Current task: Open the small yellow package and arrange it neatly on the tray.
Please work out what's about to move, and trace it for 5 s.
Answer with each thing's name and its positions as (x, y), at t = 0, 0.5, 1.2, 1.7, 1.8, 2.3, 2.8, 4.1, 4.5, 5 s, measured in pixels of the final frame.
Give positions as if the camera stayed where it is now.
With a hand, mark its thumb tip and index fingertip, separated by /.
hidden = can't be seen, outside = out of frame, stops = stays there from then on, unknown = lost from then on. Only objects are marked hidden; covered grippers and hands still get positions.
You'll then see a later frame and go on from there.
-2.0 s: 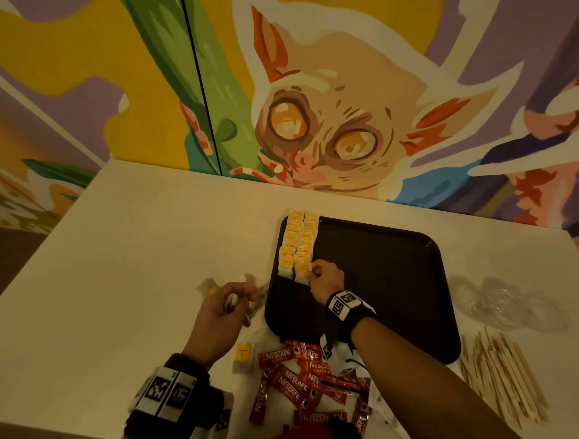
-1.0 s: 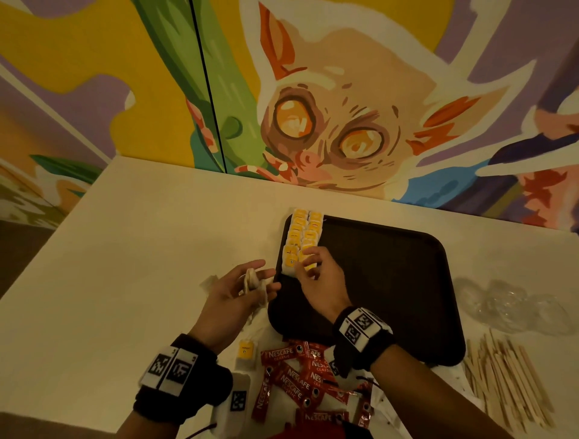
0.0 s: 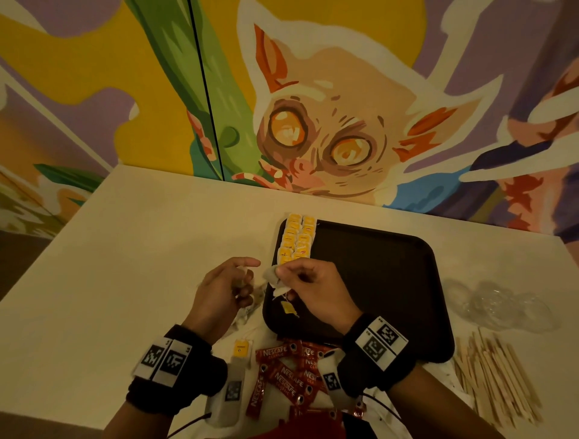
tea bag with yellow tag: (276, 278) (273, 269) (268, 263) (277, 264) (277, 266) (275, 274) (274, 283) (283, 270) hidden hidden
tea bag with yellow tag: (241, 282) (242, 268) (238, 272) (244, 277) (245, 277) (244, 279) (242, 287) (240, 284) (254, 289) (274, 284)
left hand: (245, 274)/(261, 266) (269, 261)/(271, 267) (258, 258)/(262, 266) (263, 262)/(269, 268) (265, 264)/(271, 268) (272, 273)/(274, 267) (264, 278)/(271, 282) (254, 293)/(256, 267) (270, 301)/(258, 251) (271, 279)/(275, 275)
right hand: (280, 269)/(276, 270) (268, 294)/(270, 289) (285, 267)/(287, 260) (286, 266)/(284, 252) (285, 267)/(280, 255) (281, 272)/(277, 270) (278, 282)/(276, 280) (285, 262)/(286, 254) (260, 284)/(259, 277) (278, 291)/(282, 287)

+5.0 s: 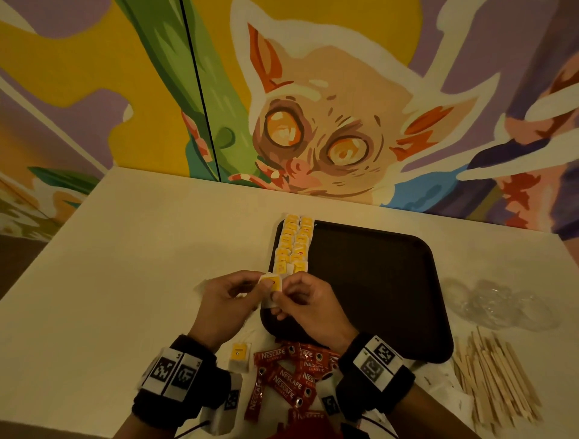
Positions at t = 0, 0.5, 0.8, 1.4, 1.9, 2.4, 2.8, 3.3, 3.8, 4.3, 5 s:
tea bag with yellow tag: (271, 287) (269, 298) (274, 298) (285, 300) (282, 281) (290, 288) (300, 280) stops
bunch of tea bags: hidden hidden hidden hidden hidden (240, 295) (240, 295) (232, 298) (234, 291) (215, 282) (224, 287)
left hand: (267, 282)/(271, 278) (277, 295)/(268, 277) (275, 294)/(269, 280) (284, 299)/(288, 293) (281, 273)/(282, 266) (265, 291)/(270, 285) (243, 306)/(248, 302) (232, 319)/(212, 291) (235, 306)/(235, 291) (228, 288)/(234, 292) (221, 260)/(236, 270)
right hand: (275, 294)/(278, 290) (278, 290)/(275, 286) (285, 281)/(283, 277) (283, 270)/(281, 262) (284, 277)/(275, 268) (291, 285)/(288, 282) (302, 278)/(301, 279) (302, 276)/(311, 265) (253, 303)/(251, 292) (222, 282)/(223, 271) (233, 283)/(230, 269)

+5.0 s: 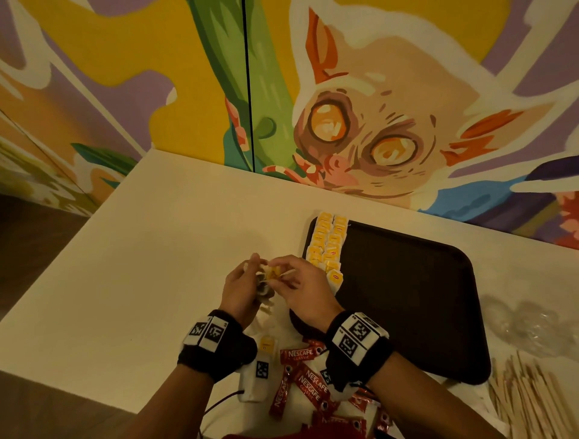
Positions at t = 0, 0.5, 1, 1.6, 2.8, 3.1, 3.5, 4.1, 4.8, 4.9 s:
bunch of tea bags: (263, 284) (264, 289) (258, 288) (288, 270) (291, 281) (298, 288) (289, 273) (268, 279) stops
tea bag with yellow tag: (273, 272) (281, 272) (290, 258) (312, 278) (317, 289) (333, 299) (326, 275) (319, 285) (310, 281) (311, 283)
left hand: (258, 254)/(271, 266) (273, 252)/(279, 264) (270, 275)/(261, 268) (316, 272)/(315, 266) (319, 282)/(318, 279) (329, 293)/(332, 287) (322, 264)/(325, 254) (290, 271)/(290, 273) (286, 276)/(287, 278) (288, 277)/(290, 279)
right hand: (269, 280)/(267, 265) (272, 273)/(277, 267) (294, 258)/(297, 255) (308, 286)/(312, 273) (334, 281)/(329, 274) (334, 267)/(332, 255) (328, 272)/(319, 262) (318, 284)/(317, 283) (315, 279)/(316, 276) (322, 277)/(326, 273)

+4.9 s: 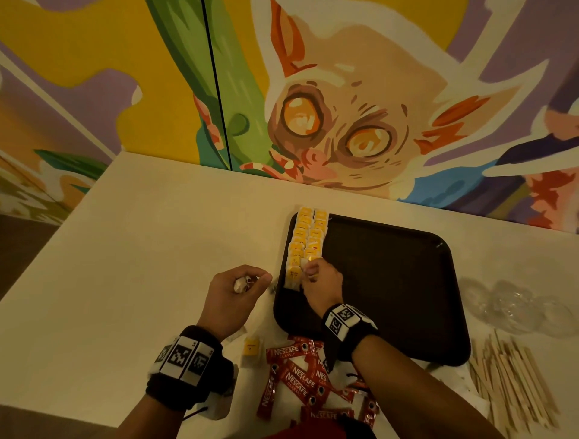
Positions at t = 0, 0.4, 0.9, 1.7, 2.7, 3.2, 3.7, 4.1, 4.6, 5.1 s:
bunch of tea bags: (243, 284) (245, 282) (251, 294) (253, 285) (260, 268) (266, 270) (262, 267) (262, 268) (272, 272) (273, 272)
tea bag with yellow tag: hidden hidden hidden (264, 291) (294, 276) (297, 275) (292, 274) (293, 278) (303, 269) (304, 274)
left hand: (266, 277)/(268, 278) (266, 274)/(269, 275) (254, 260)/(262, 266) (245, 254)/(257, 270) (287, 264)/(288, 266) (290, 265)/(290, 265) (289, 256)/(295, 263) (288, 259)/(291, 257) (303, 266)/(304, 259) (298, 267)/(305, 262)
right hand: (304, 273)/(308, 269) (317, 282)/(320, 276) (313, 272)/(319, 264) (265, 294)/(265, 289) (300, 277)/(301, 260) (314, 259)/(315, 253) (301, 274)/(303, 265) (304, 273)/(306, 267) (310, 265)/(313, 255) (316, 266)/(309, 252)

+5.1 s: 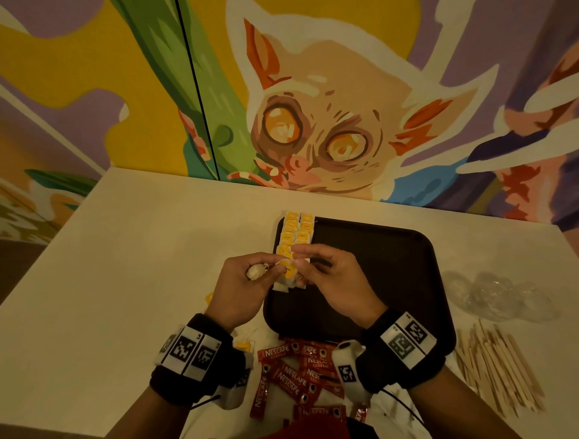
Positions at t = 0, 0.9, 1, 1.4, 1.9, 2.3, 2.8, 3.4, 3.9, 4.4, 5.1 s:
bunch of tea bags: (257, 271) (254, 268) (249, 266) (249, 268) (236, 276) (251, 296) (257, 295) (265, 300) (262, 307) (262, 305) (266, 285)
tea bag with yellow tag: (287, 271) (296, 267) (290, 263) (284, 261) (299, 281) (300, 280) hidden hidden hidden hidden hidden
tea bag with yellow tag: hidden hidden hidden hidden hidden hidden hidden (278, 289) (272, 293) (283, 288) (285, 276)
left hand: (281, 265)/(288, 259) (286, 262)/(287, 258) (279, 256)/(280, 251) (274, 258)/(274, 253) (252, 264)/(257, 268) (257, 269)/(262, 271) (259, 267)/(277, 271) (274, 278)/(286, 278) (267, 291)/(288, 279) (266, 288)/(282, 285) (295, 284)/(293, 261)
right hand: (297, 262)/(291, 249) (301, 256)/(291, 253) (298, 259)/(289, 252) (288, 262)/(287, 262) (302, 280)/(303, 281) (300, 284)/(308, 278) (270, 289)/(270, 283) (287, 279)/(285, 280) (270, 300)/(269, 288) (288, 278)/(287, 278) (292, 273)/(292, 264)

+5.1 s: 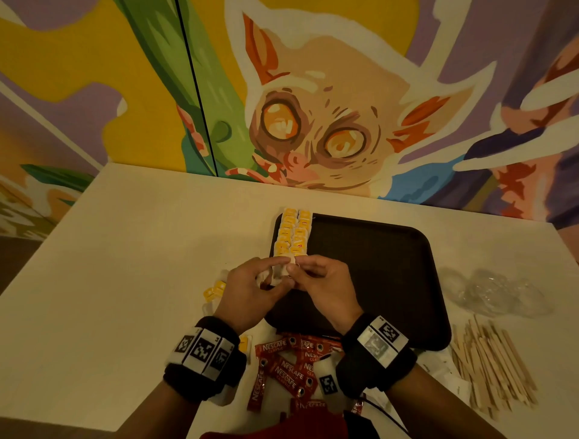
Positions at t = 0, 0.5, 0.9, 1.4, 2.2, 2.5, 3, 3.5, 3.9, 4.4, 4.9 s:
bunch of tea bags: (263, 279) (262, 281) (260, 282) (261, 281) (258, 266) (256, 264) (253, 270) (232, 279) (235, 280) (246, 288) (255, 297)
tea bag with yellow tag: (282, 271) (285, 269) (284, 268) (287, 270) (290, 264) (286, 255) (280, 269) (276, 282) (279, 284) (276, 288) hidden
left hand: (292, 278)/(290, 256) (285, 276)/(287, 260) (281, 268)/(283, 264) (282, 272)/(285, 268) (285, 258)/(290, 254) (281, 253)/(281, 249) (274, 262)/(277, 259) (249, 271)/(254, 272) (252, 271)/(256, 272) (245, 257)/(268, 269) (258, 258)/(277, 278)
right hand: (290, 267)/(289, 259) (294, 268)/(289, 265) (295, 270)/(289, 269) (302, 259)/(304, 254) (293, 261)/(288, 251) (290, 260)/(284, 253) (282, 270)/(281, 273) (276, 285)/(278, 287) (282, 285)/(287, 279) (270, 271)/(271, 266) (279, 277)/(276, 270)

